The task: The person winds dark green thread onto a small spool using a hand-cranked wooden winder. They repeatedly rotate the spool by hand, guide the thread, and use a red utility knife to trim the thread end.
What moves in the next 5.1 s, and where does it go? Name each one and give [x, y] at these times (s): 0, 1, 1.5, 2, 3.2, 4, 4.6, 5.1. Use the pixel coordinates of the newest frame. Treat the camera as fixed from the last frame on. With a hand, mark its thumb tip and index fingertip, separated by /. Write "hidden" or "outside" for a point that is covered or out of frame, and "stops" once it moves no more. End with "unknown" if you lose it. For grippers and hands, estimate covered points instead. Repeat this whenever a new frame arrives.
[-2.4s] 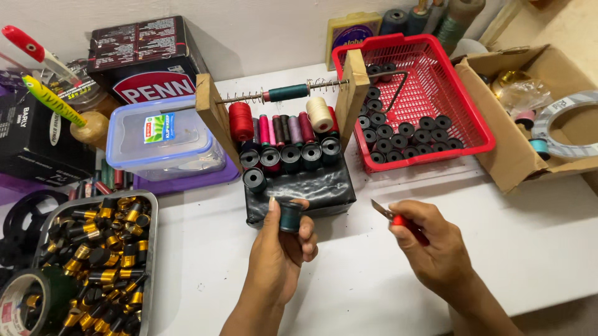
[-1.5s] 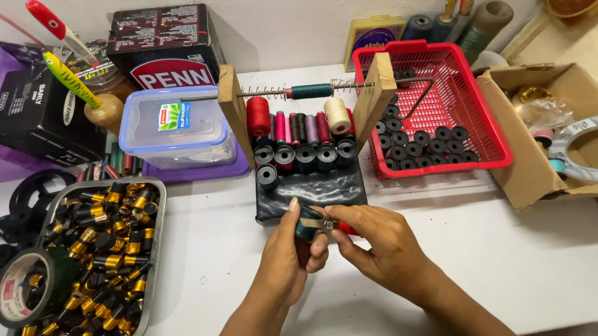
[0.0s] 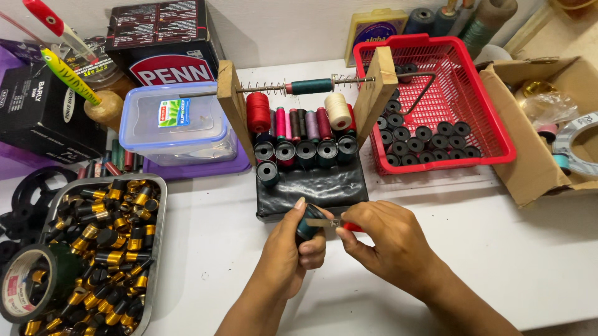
dark green thread spool: [309, 224] [312, 227] [313, 226] [312, 226] [316, 231] [320, 235] [316, 233] [313, 231]
red utility knife: [351, 226] [351, 233] [351, 233] [347, 234] [360, 234] [361, 233] [359, 238] [356, 239]
left hand: [301, 200]/[330, 220] [305, 202]/[329, 225] [305, 201]/[330, 222] [305, 201]/[333, 222] [310, 206]/[334, 229] [317, 210]/[336, 237] [311, 206]/[337, 233] [309, 205]/[330, 230]
right hand: [339, 231]/[345, 221] [340, 236]/[329, 223] [342, 233]/[327, 222] [349, 228]/[325, 216] [345, 239]/[337, 214] [344, 236]/[340, 213] [344, 241]/[334, 223] [341, 241]/[329, 227]

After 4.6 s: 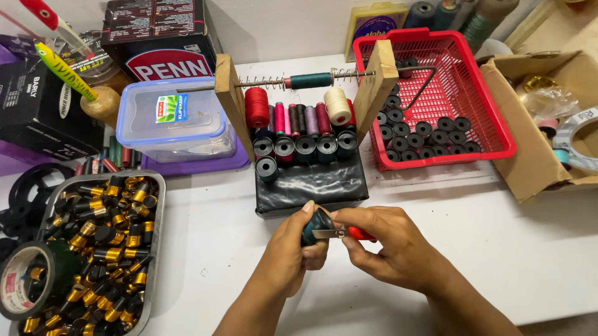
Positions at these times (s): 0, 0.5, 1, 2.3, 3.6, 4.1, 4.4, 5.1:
dark green thread spool: [316, 229] [312, 227] [312, 223] [303, 217] [327, 213] [316, 213] [319, 208] [347, 181]
red utility knife: [359, 233] [355, 234] [361, 226] [394, 227] [431, 205] [448, 214] stops
left hand: [310, 202]/[336, 229] [308, 201]/[329, 226] [306, 201]/[320, 228] [290, 197]/[323, 211] [328, 219]/[325, 196] [312, 225]/[313, 199] [308, 225]/[301, 185] [305, 212]/[317, 205]
right hand: [344, 237]/[334, 218] [341, 237]/[328, 223] [350, 224]/[327, 220] [399, 216]/[365, 186] [426, 209]/[424, 198] [327, 232]/[327, 201] [328, 224]/[327, 189] [359, 189]/[356, 171]

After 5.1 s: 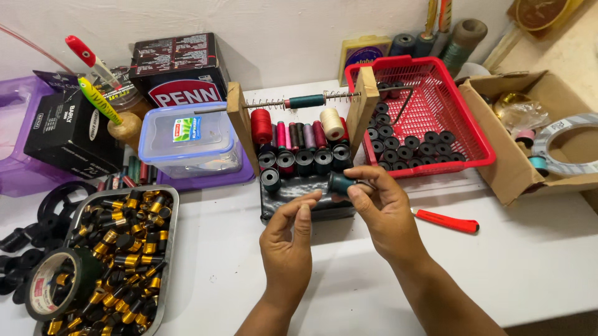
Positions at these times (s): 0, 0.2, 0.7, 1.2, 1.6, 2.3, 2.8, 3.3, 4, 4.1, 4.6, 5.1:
dark green thread spool: [341, 185] [354, 176] [363, 192] [355, 192] [353, 197] [355, 192] [363, 196] [359, 190] stops
left hand: [305, 210]/[315, 205] [290, 203]/[295, 217] [337, 183]/[344, 165] [336, 199]/[340, 186] [336, 203]/[342, 193] [337, 205]/[344, 189] [345, 212]/[351, 193] [342, 210]/[348, 188] [344, 213]/[349, 188] [344, 213]/[351, 189] [348, 217]/[354, 189] [347, 216]/[350, 186]
right hand: [352, 191]/[348, 175] [361, 189]/[360, 171] [370, 212]/[378, 186] [362, 210]/[365, 184] [358, 209]/[346, 189] [362, 202]/[352, 182] [354, 206]/[354, 187] [361, 205]/[357, 178] [363, 206]/[353, 181] [366, 202]/[354, 175] [358, 206]/[357, 182] [370, 195]/[355, 180]

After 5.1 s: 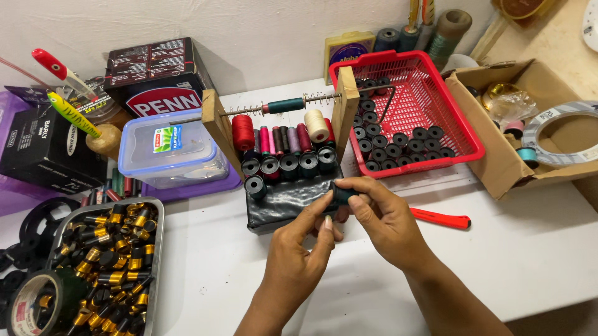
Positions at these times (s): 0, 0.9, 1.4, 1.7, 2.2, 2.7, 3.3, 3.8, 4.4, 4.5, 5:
right hand: [353, 200]/[338, 184] [341, 212]/[340, 186] [356, 199]/[344, 176] [343, 212]/[342, 185] [348, 203]/[338, 183] [346, 207]/[337, 184] [343, 206]/[339, 185] [356, 195]/[340, 184] [345, 208]/[342, 184] [345, 206]/[341, 183] [353, 196]/[338, 181]

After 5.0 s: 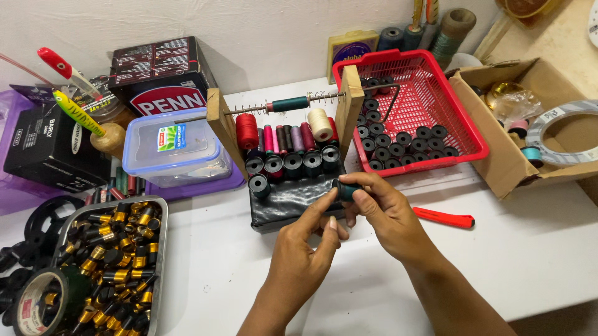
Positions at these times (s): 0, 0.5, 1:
right hand: [357, 195]/[342, 180] [349, 204]/[343, 183] [354, 193]/[339, 182]

